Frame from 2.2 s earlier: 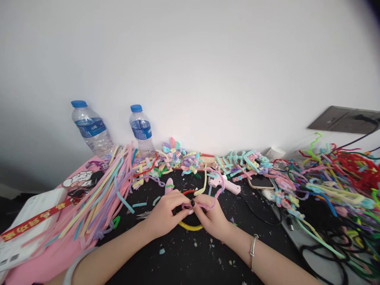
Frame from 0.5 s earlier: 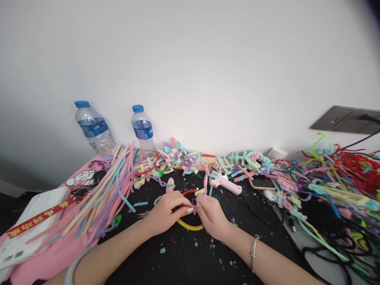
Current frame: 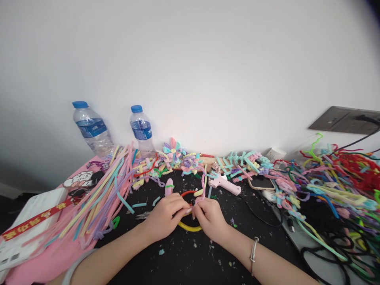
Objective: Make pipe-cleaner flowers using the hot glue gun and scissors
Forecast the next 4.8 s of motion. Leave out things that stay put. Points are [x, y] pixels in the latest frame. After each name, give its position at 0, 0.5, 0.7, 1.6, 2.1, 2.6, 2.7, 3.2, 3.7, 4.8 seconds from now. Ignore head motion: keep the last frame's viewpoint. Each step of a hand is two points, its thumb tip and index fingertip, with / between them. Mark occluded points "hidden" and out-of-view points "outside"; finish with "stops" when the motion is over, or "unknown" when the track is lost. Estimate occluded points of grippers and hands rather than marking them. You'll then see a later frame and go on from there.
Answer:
long pink pipe cleaner: [204, 190] [201, 198] [204, 197] [214, 198] [204, 195] [211, 199] [212, 199] [212, 198] [211, 198] [208, 197]
left hand: [189, 207]/[191, 214] [189, 218]/[189, 223] [189, 217]/[188, 224] [192, 215]/[188, 222] [191, 216]/[188, 218] [190, 212]/[186, 214] [190, 212]/[186, 214] [191, 209]/[184, 213] [191, 209]/[185, 213] [189, 212]/[185, 219]
right hand: [195, 203]/[197, 218] [189, 221]/[191, 217] [189, 222]/[190, 219] [194, 208]/[193, 213] [193, 209]/[190, 208] [191, 208]/[187, 208] [191, 208]/[186, 208] [191, 205]/[187, 205] [192, 204]/[188, 208] [193, 206]/[194, 214]

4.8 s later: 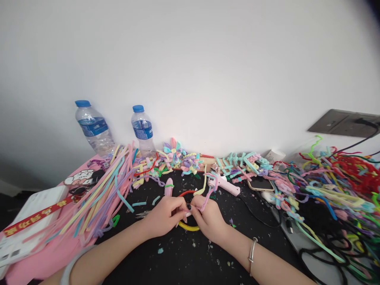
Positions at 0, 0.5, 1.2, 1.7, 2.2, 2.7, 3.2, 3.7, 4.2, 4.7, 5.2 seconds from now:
long pink pipe cleaner: [208, 197] [214, 201] [203, 195] [207, 197] [209, 197] [213, 201] [215, 206] [216, 205] [230, 226] [219, 243] [214, 241]
left hand: [189, 212]/[184, 219] [190, 210]/[186, 217] [188, 207]/[186, 218] [189, 211]/[184, 222] [190, 210]/[189, 219] [189, 214]/[187, 217] [190, 215]/[187, 216] [192, 213]/[188, 214] [188, 198]/[187, 200] [187, 198]/[187, 206] [188, 204]/[180, 214]
right hand: [193, 205]/[193, 213] [193, 204]/[196, 216] [191, 211]/[188, 208] [189, 212]/[191, 217] [192, 207]/[195, 216] [192, 208]/[195, 216] [192, 208]/[199, 217] [192, 206]/[199, 217] [192, 205]/[192, 209] stops

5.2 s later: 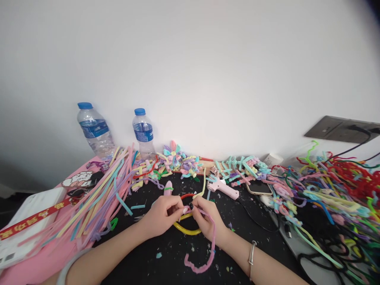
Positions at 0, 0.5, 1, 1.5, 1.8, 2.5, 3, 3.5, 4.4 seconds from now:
long pink pipe cleaner: [213, 245] [214, 249] [217, 248] [215, 251] [218, 251] [213, 222] [191, 181] [177, 178] [200, 180]
scissors with red and yellow handles: [182, 218] [182, 218] [182, 218] [182, 218] [182, 218] [182, 218] [177, 222] [199, 210] [195, 199]
left hand: [187, 208]/[179, 217] [186, 207]/[183, 215] [187, 208]/[184, 215] [185, 206]/[182, 215] [186, 204]/[184, 213] [181, 195]/[182, 201] [168, 181]/[169, 181] [166, 178]/[167, 176] [172, 184]/[172, 189]
right hand: [192, 206]/[196, 215] [192, 208]/[195, 216] [195, 206]/[197, 213] [194, 207]/[197, 214] [193, 206]/[196, 213] [192, 213]/[189, 205] [196, 227]/[192, 221] [221, 218]/[214, 214] [198, 205]/[200, 199]

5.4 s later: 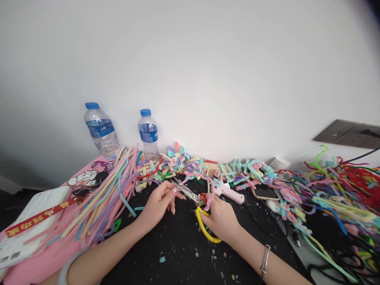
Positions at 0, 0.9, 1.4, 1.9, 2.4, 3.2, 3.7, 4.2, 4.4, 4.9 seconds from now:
long pink pipe cleaner: [206, 182] [220, 201] stops
scissors with red and yellow handles: [200, 203] [201, 203] [202, 209] [204, 218] stops
pink pipe-cleaner flower with green band: [174, 192] [174, 192] [174, 192] [174, 192] [173, 192] [179, 188] [184, 194] [189, 201] stops
short pink pipe-cleaner loop: hidden [168, 181] [169, 180] [188, 215] [194, 208] [199, 211] [198, 213] [196, 201] stops
left hand: [178, 187]/[177, 193] [170, 181]/[170, 185] [169, 182]/[173, 178] [188, 210]/[188, 216] [173, 190]/[176, 177] [176, 188]/[179, 182] [183, 197]/[184, 191] [188, 206]/[190, 198] [188, 207]/[190, 198] [188, 206]/[189, 201]

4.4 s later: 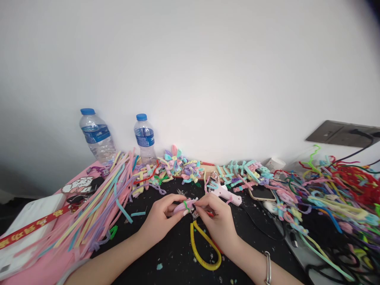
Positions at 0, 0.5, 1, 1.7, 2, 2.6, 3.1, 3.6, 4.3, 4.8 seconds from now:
pink pipe-cleaner flower with green band: [185, 205] [185, 205] [186, 207] [187, 206] [187, 206] [188, 211] [184, 204] [186, 205] [181, 200] [177, 191]
short pink pipe-cleaner loop: [193, 203] [191, 202] [191, 202] [191, 203] [190, 202] [191, 205] [185, 194] [186, 196] [177, 194] [172, 185]
left hand: [186, 211]/[187, 201] [185, 210]/[186, 205] [185, 208]/[188, 208] [186, 208]/[187, 205] [186, 208]/[186, 204] [187, 212]/[186, 211] [184, 203]/[182, 200] [185, 206]/[183, 201] [181, 198]/[185, 198] [179, 195]/[179, 185]
right hand: [198, 206]/[195, 209] [196, 205]/[194, 213] [195, 206]/[193, 216] [197, 201]/[192, 200] [196, 201]/[196, 206] [197, 202]/[195, 206] [195, 202]/[195, 199] [195, 206]/[193, 198] [207, 195]/[201, 187] [232, 198]/[226, 189]

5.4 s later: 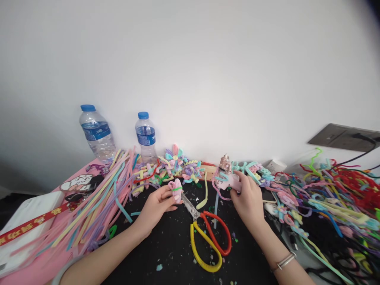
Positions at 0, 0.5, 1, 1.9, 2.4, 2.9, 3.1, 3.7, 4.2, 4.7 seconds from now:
long pink pipe cleaner: [220, 196] [223, 212] [227, 233] [228, 234] [228, 234] [227, 235] [226, 236] [225, 235] [232, 243] [238, 259]
pink pipe-cleaner flower with green band: [177, 191] [178, 191] [182, 196] [183, 198] [183, 198] [183, 199] [183, 199] [182, 197] stops
pale pink hot glue gun: [229, 180] [223, 191] [216, 204] [214, 206] [214, 207] [213, 207] [212, 207] [211, 210] stops
short pink pipe-cleaner loop: [171, 184] [172, 185] [178, 189] stops
left hand: [180, 195]/[180, 187] [181, 196]/[181, 190] [183, 202]/[185, 197] [185, 204]/[187, 201] [186, 204]/[187, 201] [186, 204]/[187, 204] [186, 203]/[186, 204] [184, 201]/[185, 203] [185, 203]/[185, 205] [183, 200]/[184, 201]

